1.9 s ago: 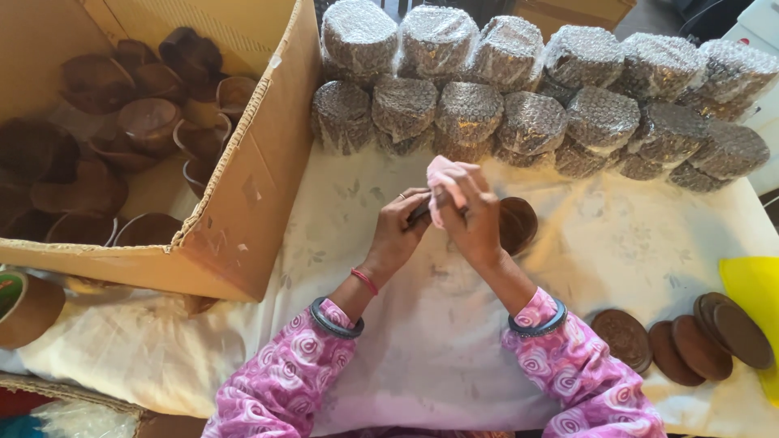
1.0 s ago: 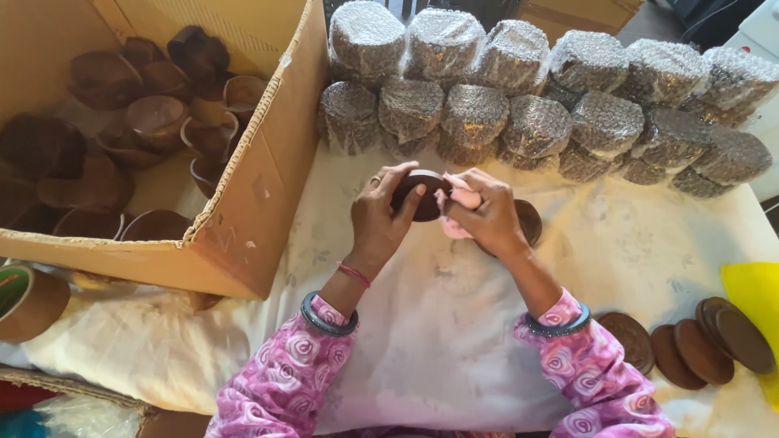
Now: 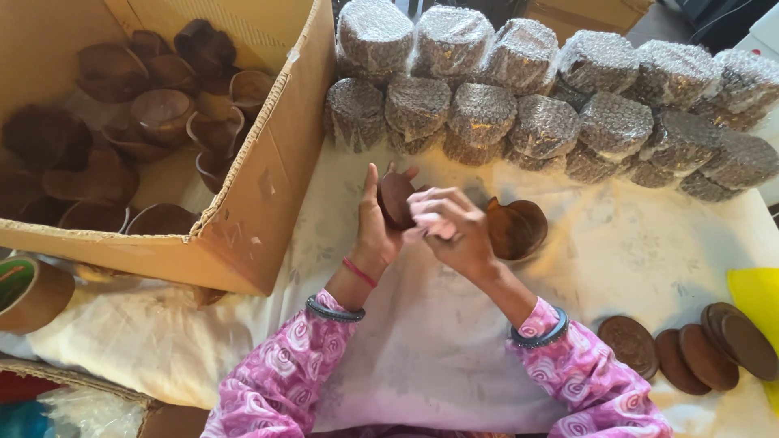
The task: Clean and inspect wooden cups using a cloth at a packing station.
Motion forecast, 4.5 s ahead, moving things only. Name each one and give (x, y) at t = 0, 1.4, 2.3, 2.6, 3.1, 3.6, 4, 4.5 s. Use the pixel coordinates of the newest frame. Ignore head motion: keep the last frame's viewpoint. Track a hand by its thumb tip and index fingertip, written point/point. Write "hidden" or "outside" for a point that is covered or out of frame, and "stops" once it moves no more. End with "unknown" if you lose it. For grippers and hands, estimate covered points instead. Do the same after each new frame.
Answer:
pink cloth: (431, 218) (407, 225) (432, 197) (402, 230) (442, 194) (428, 237) (419, 256) (440, 313)
round wooden coaster: (398, 200) (398, 204) (411, 210) (402, 206) (421, 229) (410, 186) (418, 191) (463, 196)
left hand: (370, 166)/(411, 166) (364, 175)/(408, 164) (397, 179)/(416, 160) (370, 177)/(409, 170) (439, 226)/(447, 219) (400, 175)/(403, 144) (408, 178)/(405, 151) (444, 184)/(444, 168)
right hand: (420, 228)/(414, 212) (400, 247)/(396, 216) (427, 217)/(425, 186) (402, 249)/(393, 217) (433, 219)/(428, 192) (426, 212)/(420, 199) (416, 247)/(406, 232) (445, 320)/(427, 295)

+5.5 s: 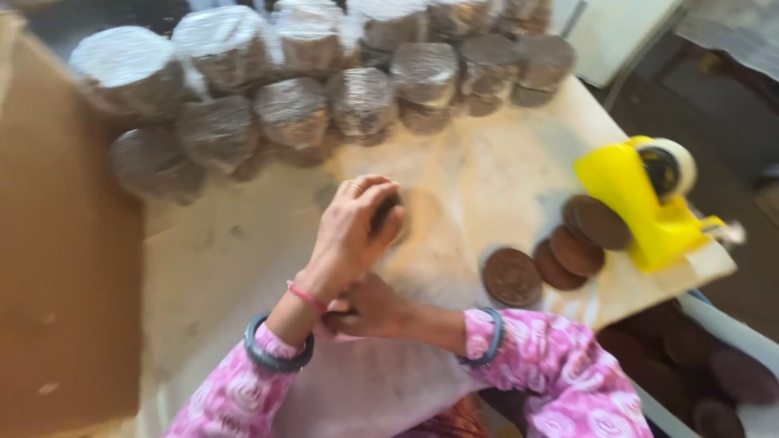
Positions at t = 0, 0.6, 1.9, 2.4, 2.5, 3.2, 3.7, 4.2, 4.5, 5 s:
pink cloth: (333, 321) (297, 300) (337, 228) (254, 270) (263, 259) (269, 259) (269, 256) (268, 238) (250, 288) (246, 294)
round wooden coaster: (382, 214) (354, 200) stops
round carved wooden coaster: (511, 277) (502, 271) (268, 246) (265, 246) (260, 247) (250, 253) (252, 255) (264, 262) (261, 254) (261, 255)
left hand: (402, 212)/(397, 188) (490, 286)/(517, 244) (215, 232)/(261, 208) (220, 234)/(262, 212) (218, 235)/(258, 211) (212, 230)/(247, 212) (220, 236)/(251, 215) (222, 238)/(272, 215) (214, 237)/(260, 215) (212, 237)/(260, 217)
right hand: (326, 325)/(309, 303) (359, 306)/(347, 290) (333, 226)/(330, 204) (273, 288)/(236, 271) (280, 279)/(247, 266) (281, 280)/(253, 279) (281, 276)/(252, 268) (278, 271)/(249, 253) (271, 309)/(231, 295) (271, 317)/(231, 307)

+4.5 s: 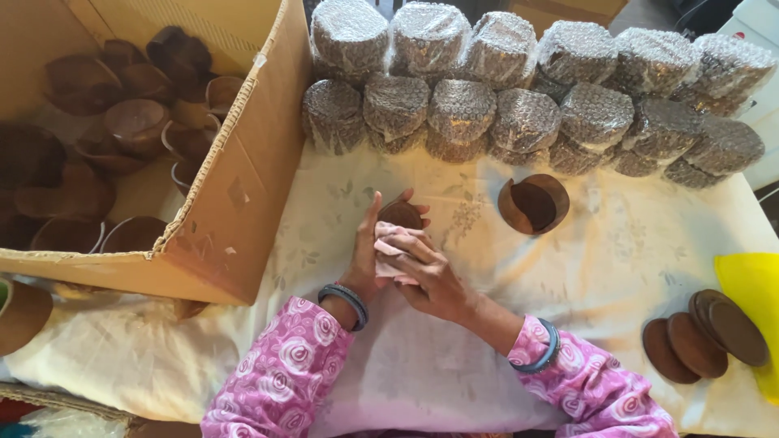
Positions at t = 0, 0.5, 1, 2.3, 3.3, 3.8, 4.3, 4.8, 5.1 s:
pink cloth: (393, 249) (391, 253) (418, 220) (430, 241) (397, 242) (439, 243) (417, 245) (418, 217) (415, 230)
left hand: (377, 195)/(413, 192) (373, 195)/(411, 193) (389, 199)/(408, 187) (372, 195)/(384, 182) (374, 200)/(420, 193) (400, 207)/(412, 201) (366, 193)/(403, 189) (380, 201)/(417, 188) (371, 196)/(396, 178)
right hand: (400, 275)/(380, 248) (398, 282)/(378, 258) (414, 248)/(401, 223) (421, 233)/(421, 210) (407, 270)/(389, 239) (433, 218)/(427, 202) (418, 247)/(414, 227) (420, 249)/(406, 210) (418, 260)/(407, 216)

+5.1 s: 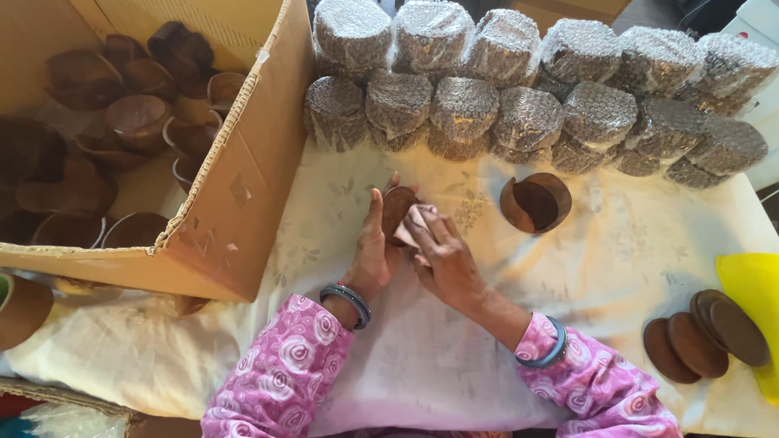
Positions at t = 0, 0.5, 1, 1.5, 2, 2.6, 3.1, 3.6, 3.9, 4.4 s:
pink cloth: (416, 226) (419, 223) (412, 242) (433, 213) (407, 259) (661, 285) stops
round wooden coaster: (536, 204) (536, 204) (536, 204) (536, 204) (536, 204) (536, 204) (501, 218) (486, 228) (477, 233) hidden
round carved wooden coaster: (399, 215) (404, 226) (396, 214) (408, 223) (386, 205) (419, 224) (431, 225) (472, 237) (504, 210) (481, 228)
notched wooden cup holder: (536, 203) (536, 203) (536, 203) (536, 203) (536, 203) (536, 203) (504, 217) (483, 224) (483, 224) (482, 230)
left hand: (372, 192)/(398, 175) (385, 196)/(424, 187) (373, 189)/(400, 175) (393, 196)/(413, 203) (356, 186)/(381, 188) (398, 203)/(411, 209) (409, 206)/(421, 212) (448, 234)/(456, 220) (444, 235)/(442, 208) (449, 244)/(448, 216)
right hand: (419, 258)/(408, 213) (417, 251)/(407, 215) (410, 267)/(395, 250) (432, 238)/(425, 206) (409, 268)/(415, 216) (604, 249)/(612, 219) (524, 223)/(537, 194) (499, 233)/(495, 217) (530, 210)/(529, 199) (509, 223)/(508, 212)

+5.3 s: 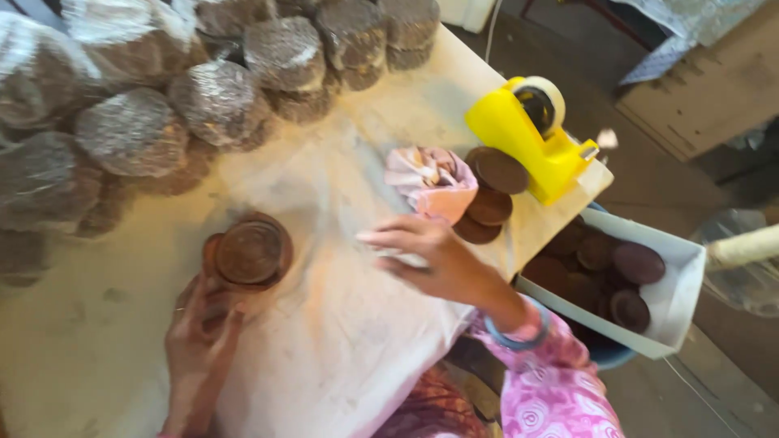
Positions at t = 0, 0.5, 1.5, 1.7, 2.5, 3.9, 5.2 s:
pink cloth: (432, 183) (432, 183) (432, 183) (432, 183) (432, 183) (393, 174) (135, 251)
small dark wooden coaster: hidden hidden hidden hidden hidden (320, 217) (124, 284)
left hand: (240, 310)/(208, 274) (199, 328)/(174, 278) (199, 315)/(183, 270) (195, 317)/(179, 275) (198, 313)/(173, 281) (328, 260)/(301, 209) (90, 281)/(29, 235)
right hand: (381, 261)/(370, 234) (617, 247)/(616, 246) (536, 251)/(546, 236) (560, 254)/(562, 249) (573, 252)/(591, 236) (399, 195)/(392, 149) (146, 254)/(141, 226)

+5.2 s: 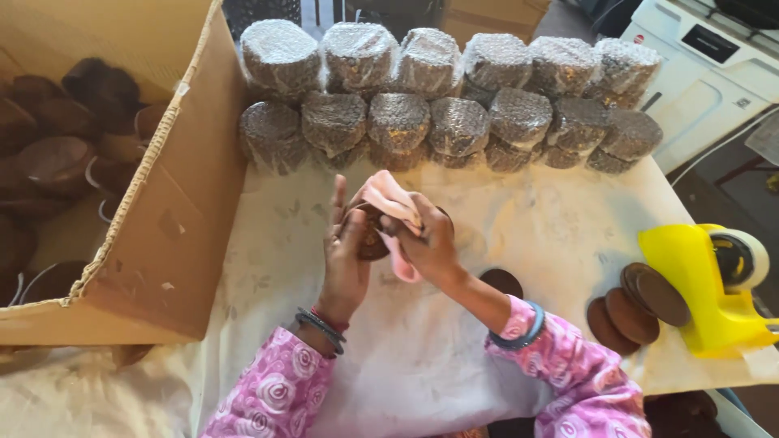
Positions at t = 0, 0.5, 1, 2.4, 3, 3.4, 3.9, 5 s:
pink cloth: (393, 217) (344, 259) (351, 255) (350, 239) (356, 233) (364, 228) (369, 242) (350, 263)
small dark wooden coaster: (369, 232) (340, 235) (352, 233) hidden (348, 244) (357, 243) (341, 225) (344, 229)
left hand: (362, 220)/(342, 179) (305, 208)/(338, 192) (326, 212)/(355, 197) (320, 214)/(352, 189) (331, 209)/(356, 193) (344, 214)/(361, 198) (320, 212)/(333, 193) (305, 215)/(353, 201)
right hand: (386, 222)/(390, 205) (355, 278)/(346, 250) (361, 276)/(350, 239) (357, 265)/(346, 233) (361, 257)/(348, 225) (362, 254)/(360, 215) (369, 242)/(365, 220) (361, 272)/(346, 235)

